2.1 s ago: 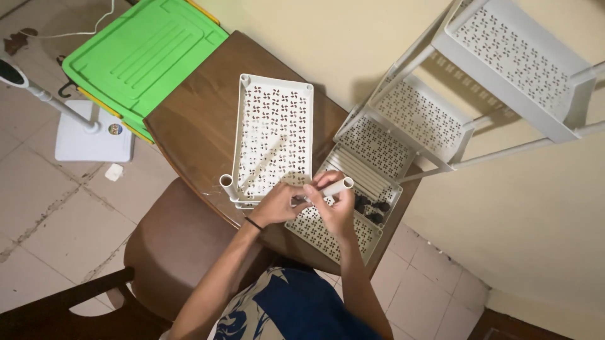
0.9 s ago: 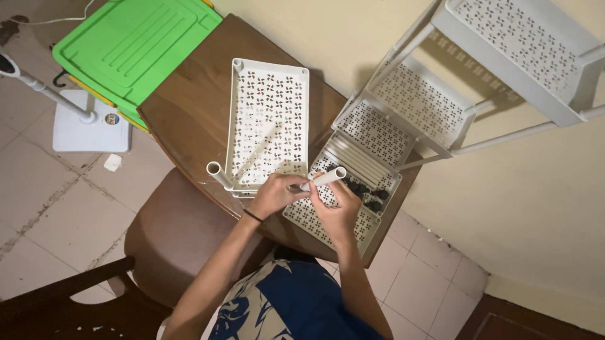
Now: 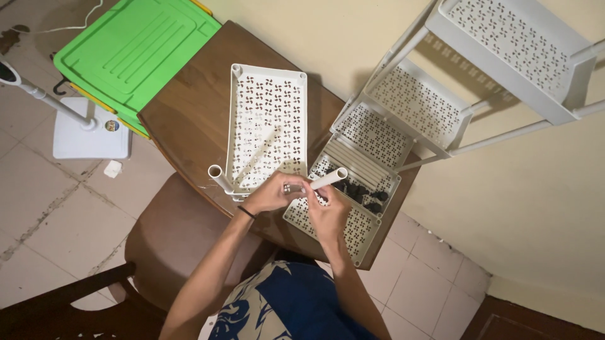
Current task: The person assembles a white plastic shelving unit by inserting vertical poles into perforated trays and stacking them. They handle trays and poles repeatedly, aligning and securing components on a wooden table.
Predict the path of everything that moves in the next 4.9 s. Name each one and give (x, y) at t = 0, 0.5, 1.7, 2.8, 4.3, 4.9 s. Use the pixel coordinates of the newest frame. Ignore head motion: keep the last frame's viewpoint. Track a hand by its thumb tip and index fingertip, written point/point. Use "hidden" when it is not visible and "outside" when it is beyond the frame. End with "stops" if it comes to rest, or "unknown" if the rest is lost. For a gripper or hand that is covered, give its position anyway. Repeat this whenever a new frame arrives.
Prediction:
white plastic pole: (325, 179) (323, 182) (323, 176) (355, 187) (352, 208) (351, 179)
left hand: (304, 199)/(313, 193) (308, 195)/(308, 185) (310, 193)/(308, 182) (300, 190)/(296, 178) (326, 201)/(321, 183) (327, 203)/(326, 189)
right hand: (308, 186)/(313, 182) (307, 192)/(310, 178) (314, 186)/(319, 170) (391, 193)/(421, 185) (389, 235)/(385, 232) (382, 201)/(381, 200)

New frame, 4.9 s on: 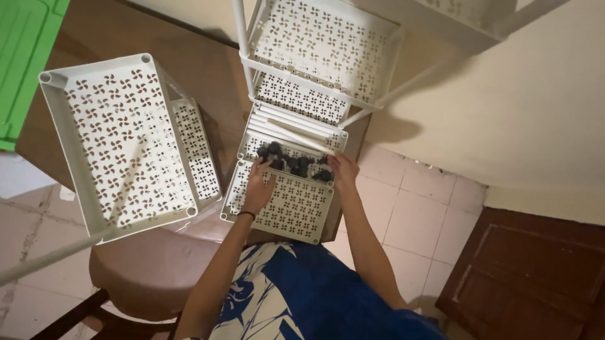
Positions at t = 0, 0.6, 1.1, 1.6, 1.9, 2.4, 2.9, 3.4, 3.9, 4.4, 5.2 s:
white plastic pole: (45, 259) (45, 259) (45, 259) (45, 259) (45, 259) (45, 259) (45, 259) (43, 247) (115, 245) (157, 233) (173, 224)
two-tier white shelf section: (120, 146) (120, 146) (120, 146) (120, 146) (120, 146) (120, 146) (120, 146) (108, 152) (45, 191) (85, 188) (100, 186)
left hand: (275, 177)/(269, 162) (280, 146)/(276, 126) (277, 164)/(277, 145) (275, 162)/(276, 157) (272, 169)/(273, 164) (261, 189)/(266, 178) (193, 220)/(196, 212) (124, 224)/(115, 210) (165, 226)/(160, 206) (209, 211)/(205, 196) (221, 205)/(222, 188)
right hand: (336, 151)/(336, 150) (329, 133)/(328, 128) (328, 140)/(336, 123) (331, 141)/(335, 132) (322, 153)/(328, 141) (304, 163)/(307, 147) (245, 173)/(248, 171) (213, 181)/(213, 187) (218, 167)/(222, 144) (201, 200)/(199, 177) (194, 170)/(208, 196)

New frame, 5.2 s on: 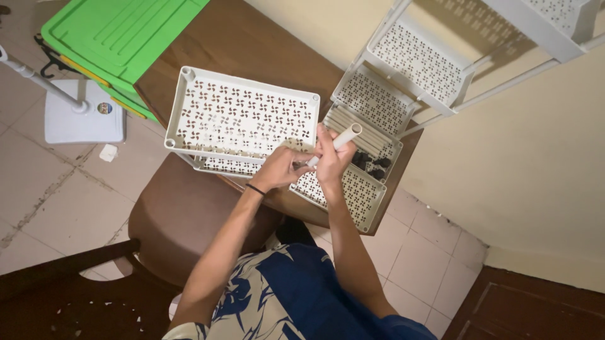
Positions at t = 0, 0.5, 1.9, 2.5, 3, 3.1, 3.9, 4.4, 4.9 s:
white plastic pole: (335, 145) (333, 145) (333, 136) (333, 138) (332, 137) (332, 137) (341, 143) (366, 147) (349, 165)
left hand: (312, 171)/(318, 157) (315, 173)/(315, 159) (314, 166)/(318, 155) (314, 167)/(314, 151) (312, 165)/(315, 153) (311, 165)/(316, 155) (313, 164)/(312, 150) (307, 154)/(307, 142) (291, 138)/(294, 143)
right hand: (323, 127)/(322, 153) (319, 133)/(324, 151) (313, 139)/(328, 140) (315, 145)/(323, 144) (312, 147)/(326, 140) (312, 147)/(324, 149) (335, 136)/(350, 120) (410, 140)/(433, 128) (396, 172)/(387, 184)

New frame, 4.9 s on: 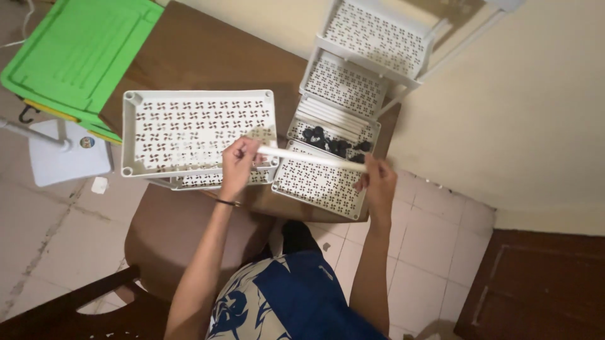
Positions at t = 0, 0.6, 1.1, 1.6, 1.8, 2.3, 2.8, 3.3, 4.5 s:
white plastic pole: (313, 160) (323, 172) (355, 168) (345, 157) (341, 139) (333, 133) (333, 134) hidden hidden
left hand: (258, 143)/(263, 147) (273, 149)/(268, 159) (323, 155)/(318, 151) (318, 160)/(314, 153) (319, 171)/(315, 160) (312, 193)/(315, 171) (313, 191)/(317, 170) (314, 189)/(318, 170) (325, 177)/(327, 173)
right hand: (367, 157)/(362, 170) (365, 184)/(367, 180) (398, 184)/(396, 179) (385, 170)/(384, 170) (378, 152)/(377, 152) (366, 128)/(363, 130) (365, 136)/(364, 133) (365, 132)/(369, 122) (336, 152)/(340, 144)

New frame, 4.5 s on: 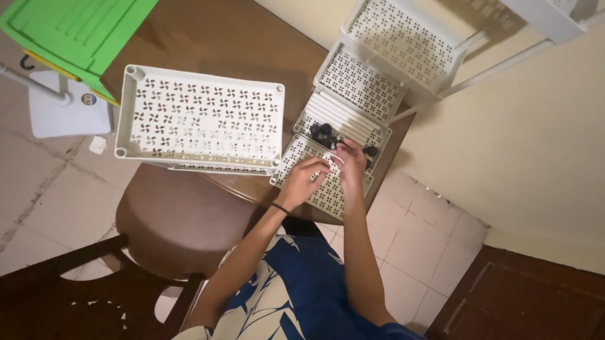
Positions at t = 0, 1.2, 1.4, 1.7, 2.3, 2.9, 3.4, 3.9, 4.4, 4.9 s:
two-tier white shelf section: (202, 117) (199, 116) (183, 116) (182, 115) (202, 106) stops
white tray holding poles and casters: (343, 128) (343, 128) (343, 128) (343, 128) (343, 128) (343, 128) (339, 129) (337, 128) (335, 137) (325, 169)
left hand: (326, 173)/(329, 170) (147, 153)/(134, 145) (153, 166)/(144, 157) (163, 174)/(142, 160) (230, 179)/(230, 175) (291, 141)/(294, 137) (289, 123)/(289, 118) (285, 128)/(283, 126) (280, 140)/(279, 138) (273, 169)/(271, 167)
right hand: (341, 149)/(346, 141) (282, 158)/(281, 148) (286, 165)/(290, 152) (313, 191)/(316, 185) (364, 200)/(369, 199) (377, 176)/(379, 176) (368, 167)/(370, 162) (370, 168)/(370, 166) (368, 178)/(372, 168) (359, 201)/(363, 191)

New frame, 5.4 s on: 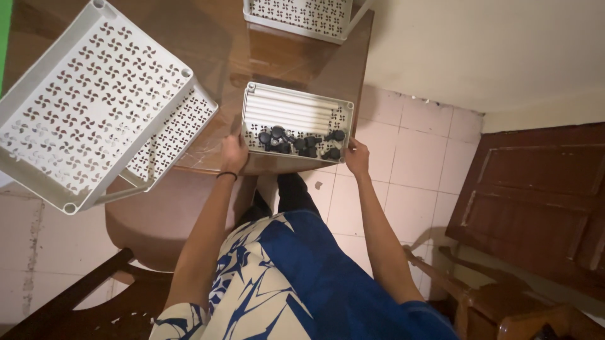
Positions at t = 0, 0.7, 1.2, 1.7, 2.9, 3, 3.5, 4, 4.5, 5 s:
white tray holding poles and casters: (298, 122) (297, 119) (298, 122) (299, 125) (296, 124) (295, 124) (296, 110) (297, 83) (301, 80) (301, 80)
left hand: (242, 137)/(244, 126) (241, 137)/(241, 124) (243, 136)/(243, 127) (244, 140)/(247, 146) (241, 138)/(241, 135) (240, 138)/(240, 134) (241, 123)/(242, 120) (241, 99)/(242, 96) (241, 100)/(239, 93) (198, 218)/(198, 212)
right hand: (344, 145)/(346, 133) (344, 143)/(347, 132) (345, 144)/(347, 139) (346, 149)/(347, 145) (343, 148)/(347, 146) (343, 148)/(345, 146) (343, 136)/(346, 135) (346, 110)/(346, 110) (349, 110)/(356, 104) (314, 151)/(313, 141)

